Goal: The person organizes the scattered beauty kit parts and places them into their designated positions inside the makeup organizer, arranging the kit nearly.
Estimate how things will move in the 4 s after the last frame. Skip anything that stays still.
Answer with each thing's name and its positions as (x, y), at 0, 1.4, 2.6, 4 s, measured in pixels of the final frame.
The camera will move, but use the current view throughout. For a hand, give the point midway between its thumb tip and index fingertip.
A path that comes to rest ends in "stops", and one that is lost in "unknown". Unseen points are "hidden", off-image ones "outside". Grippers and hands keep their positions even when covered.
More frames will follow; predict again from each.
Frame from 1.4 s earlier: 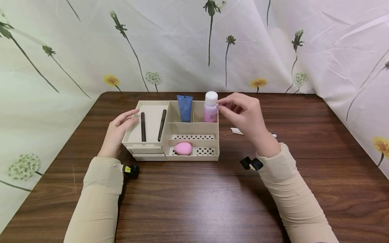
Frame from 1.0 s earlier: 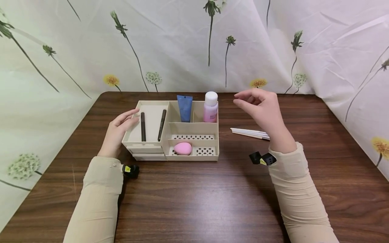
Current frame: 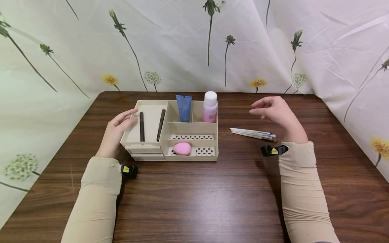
white makeup brush with small tapered tip: (250, 131) (250, 131) (250, 125) (250, 91)
right hand: (243, 109) (243, 132) (243, 127) (237, 95)

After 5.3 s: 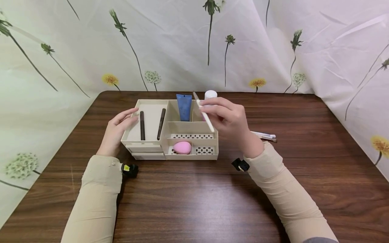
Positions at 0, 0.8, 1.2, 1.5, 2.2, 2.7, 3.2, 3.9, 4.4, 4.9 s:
white makeup brush with small tapered tip: (204, 113) (165, 122) (162, 124) (157, 121) stops
right hand: (195, 110) (156, 120) (153, 122) (150, 119) (152, 118) (151, 119) (149, 116) (163, 114) (189, 109) (209, 107)

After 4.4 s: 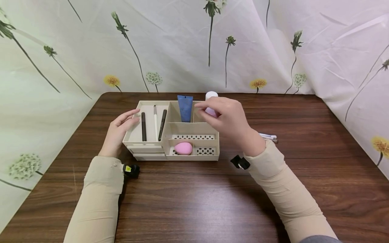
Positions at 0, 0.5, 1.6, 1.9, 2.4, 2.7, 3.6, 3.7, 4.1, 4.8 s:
lavender makeup brush: (264, 136) (264, 136) (264, 136) (264, 136) (264, 136) (264, 136) (255, 133) (255, 133) (254, 134) (254, 130)
right hand: (190, 109) (209, 108) (228, 113) (233, 118) (236, 122) (238, 126) (243, 133) stops

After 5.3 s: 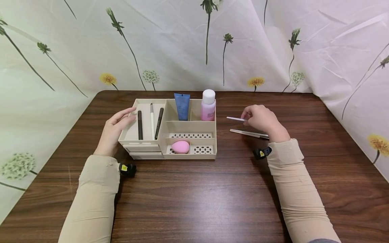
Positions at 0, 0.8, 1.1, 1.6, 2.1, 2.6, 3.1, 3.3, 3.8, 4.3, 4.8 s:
lavender makeup brush: (247, 121) (245, 99) (237, 97) (222, 103) (185, 118) (166, 117) (150, 118) (148, 119) (148, 121) (144, 122) (144, 122)
right hand: (235, 121) (230, 100) (226, 96) (213, 101) (178, 116) (158, 117) (142, 118) (140, 118) (141, 120) (142, 115) (168, 115)

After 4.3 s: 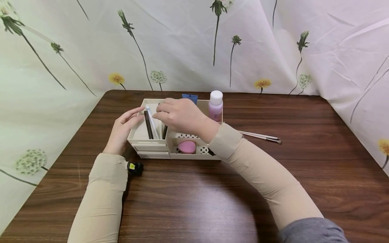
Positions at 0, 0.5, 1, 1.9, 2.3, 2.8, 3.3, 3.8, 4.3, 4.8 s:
cream makeup brush with brown bristles: (259, 137) (259, 137) (257, 136) (256, 136) (256, 136) (256, 136) (255, 131) (243, 133) (228, 137) (218, 137)
right hand: (151, 114) (177, 115) (220, 125) (246, 135) (248, 136) (247, 136) (244, 130) (234, 130) (218, 135) (209, 137)

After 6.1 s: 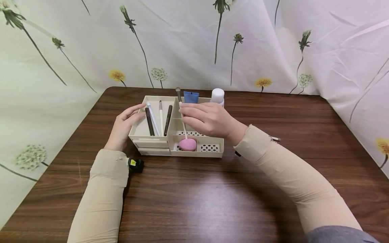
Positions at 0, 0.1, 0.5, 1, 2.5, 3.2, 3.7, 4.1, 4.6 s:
cream makeup brush with brown bristles: (182, 114) (178, 114) (166, 114) (157, 113) (156, 118) stops
right hand: (177, 116) (173, 116) (162, 115) (153, 112) (153, 113) (152, 120) (167, 116) (182, 122) (204, 121)

